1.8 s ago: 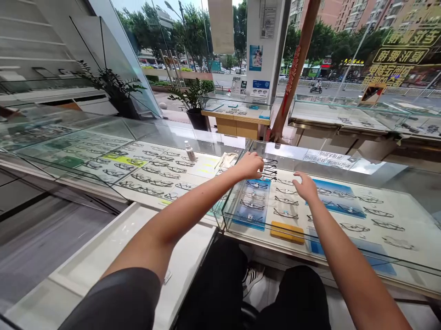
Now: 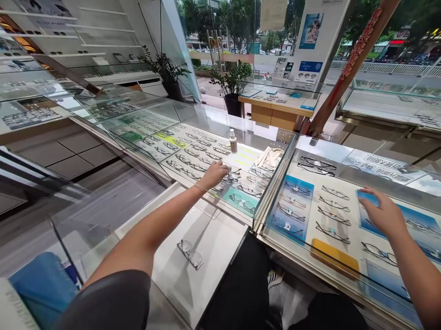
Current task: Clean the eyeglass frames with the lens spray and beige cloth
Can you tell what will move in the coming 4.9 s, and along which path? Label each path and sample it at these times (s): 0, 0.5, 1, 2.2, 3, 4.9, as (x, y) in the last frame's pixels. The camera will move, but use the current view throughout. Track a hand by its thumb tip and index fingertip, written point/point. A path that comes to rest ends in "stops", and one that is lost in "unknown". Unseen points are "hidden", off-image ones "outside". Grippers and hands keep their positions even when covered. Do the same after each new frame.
thin dark-rimmed eyeglasses: (231, 172) (235, 167) (235, 166) (240, 163) stops
black-framed eyeglasses: (317, 165) (317, 165) (317, 165) (317, 165) (317, 165) (212, 219)
left hand: (228, 174)/(228, 177) (229, 167)/(230, 171) (229, 168)/(231, 171) (237, 168)/(237, 168) (249, 243)/(242, 249) (209, 219)/(210, 223)

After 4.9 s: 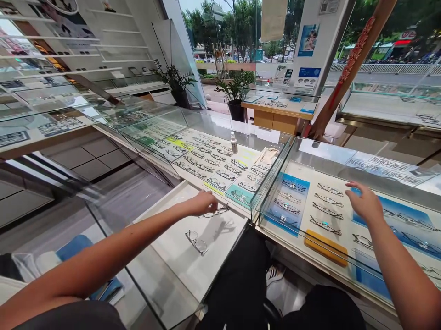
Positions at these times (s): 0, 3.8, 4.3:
black-framed eyeglasses: (215, 210) (242, 162) (242, 162)
left hand: (212, 210)/(213, 214) (248, 167)/(233, 160) (248, 165)/(239, 163)

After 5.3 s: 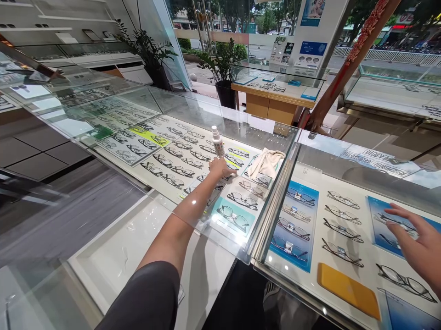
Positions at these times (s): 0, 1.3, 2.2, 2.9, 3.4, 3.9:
white drawer with glass front: (156, 272) (156, 272) (170, 262) (180, 250) (182, 246) (178, 247)
left hand: (239, 170)/(223, 157) (215, 281)/(207, 235) outside outside outside outside
right hand: (386, 218)/(386, 211) (378, 213)/(377, 206) (229, 315)/(225, 304) (227, 251)/(231, 236) (226, 242)/(230, 232) (199, 272)/(204, 260)

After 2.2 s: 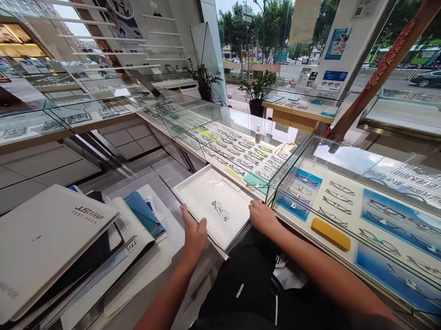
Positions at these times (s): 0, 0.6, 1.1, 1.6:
left hand: (204, 216)/(183, 204) (205, 215)/(188, 202) (208, 212)/(192, 199) (213, 207)/(199, 193)
right hand: (254, 211)/(252, 211) (252, 199)/(254, 193) (252, 193)/(254, 190) (242, 190)/(243, 190)

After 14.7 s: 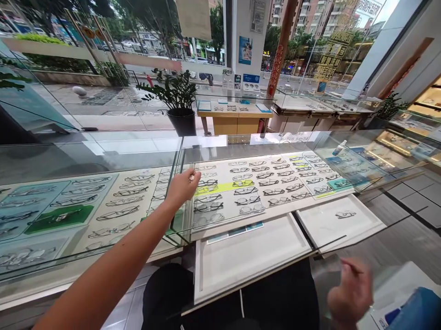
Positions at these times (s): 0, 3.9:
right hand: (344, 261)/(337, 256) (302, 189)/(298, 187)

